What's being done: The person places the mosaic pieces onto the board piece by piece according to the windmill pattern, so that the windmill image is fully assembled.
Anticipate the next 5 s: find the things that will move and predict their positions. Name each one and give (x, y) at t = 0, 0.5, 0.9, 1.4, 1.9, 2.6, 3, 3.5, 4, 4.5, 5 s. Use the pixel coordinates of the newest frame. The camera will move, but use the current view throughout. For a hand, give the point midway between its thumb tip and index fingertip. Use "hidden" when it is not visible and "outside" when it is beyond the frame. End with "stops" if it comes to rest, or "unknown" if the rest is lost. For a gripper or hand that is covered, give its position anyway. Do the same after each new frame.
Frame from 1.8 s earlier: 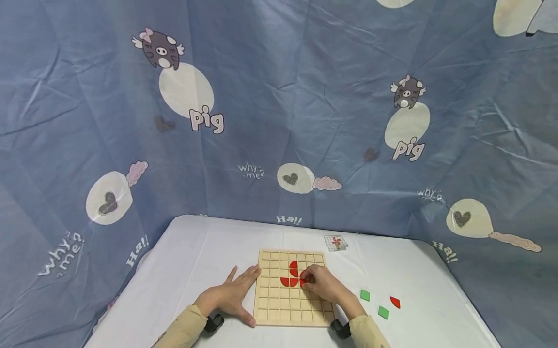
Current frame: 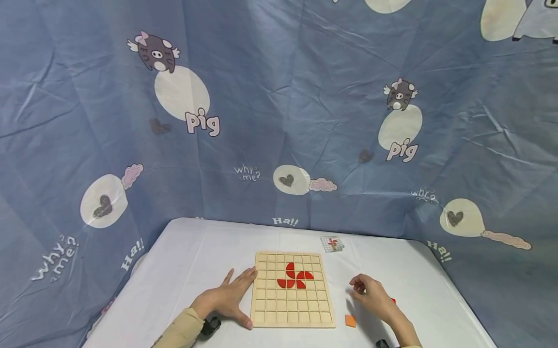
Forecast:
red quarter-circle piece: (393, 301) (393, 301) (391, 299) (386, 295) (384, 294) (387, 293) (384, 292) (362, 283) (326, 282) (305, 290) (302, 292)
right hand: (345, 288) (376, 290) (383, 300) (379, 297) (376, 296) (379, 296) (377, 295) (355, 285) (317, 284) (297, 292) (293, 294)

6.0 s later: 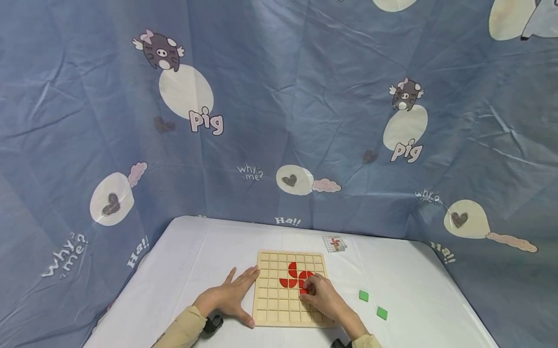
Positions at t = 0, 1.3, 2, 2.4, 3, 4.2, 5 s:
green square piece: (364, 296) (364, 296) (364, 296) (364, 296) (341, 286) (296, 293) (294, 293)
right hand: (296, 293) (347, 293) (356, 298) (359, 299) (334, 287) (290, 293) (287, 294)

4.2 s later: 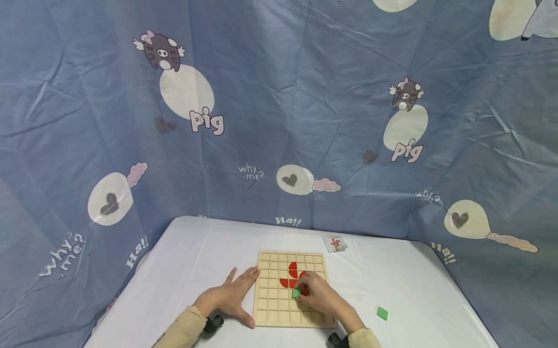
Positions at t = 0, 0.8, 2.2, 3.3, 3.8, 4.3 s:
orange square piece: (353, 321) (353, 321) (353, 321) (352, 320) (352, 318) (338, 303)
right hand: (289, 294) (287, 294) (321, 291) (348, 322) (347, 319) (331, 304)

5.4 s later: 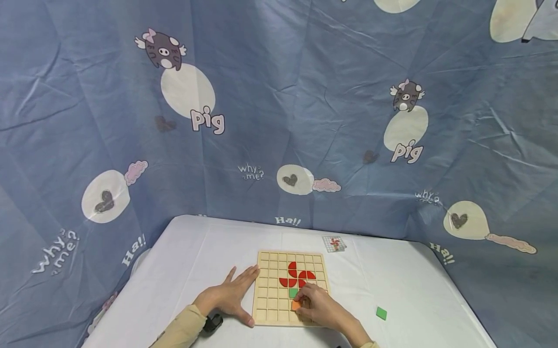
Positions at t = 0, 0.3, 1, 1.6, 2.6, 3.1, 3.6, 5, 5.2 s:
green square piece: (381, 313) (381, 313) (381, 313) (381, 313) (381, 313) (382, 313) (382, 313) (307, 305) (303, 306)
right hand: (289, 306) (288, 304) (287, 304) (295, 302) (361, 307) (370, 313) (375, 315) (302, 307) (296, 308)

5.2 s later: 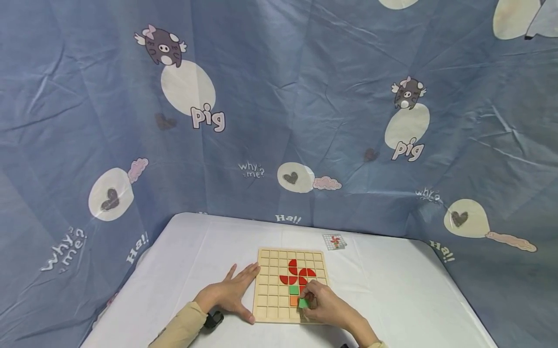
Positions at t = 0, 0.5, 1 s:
green square piece: (303, 304) (296, 313) hidden
right hand: (296, 305) (288, 314) unknown

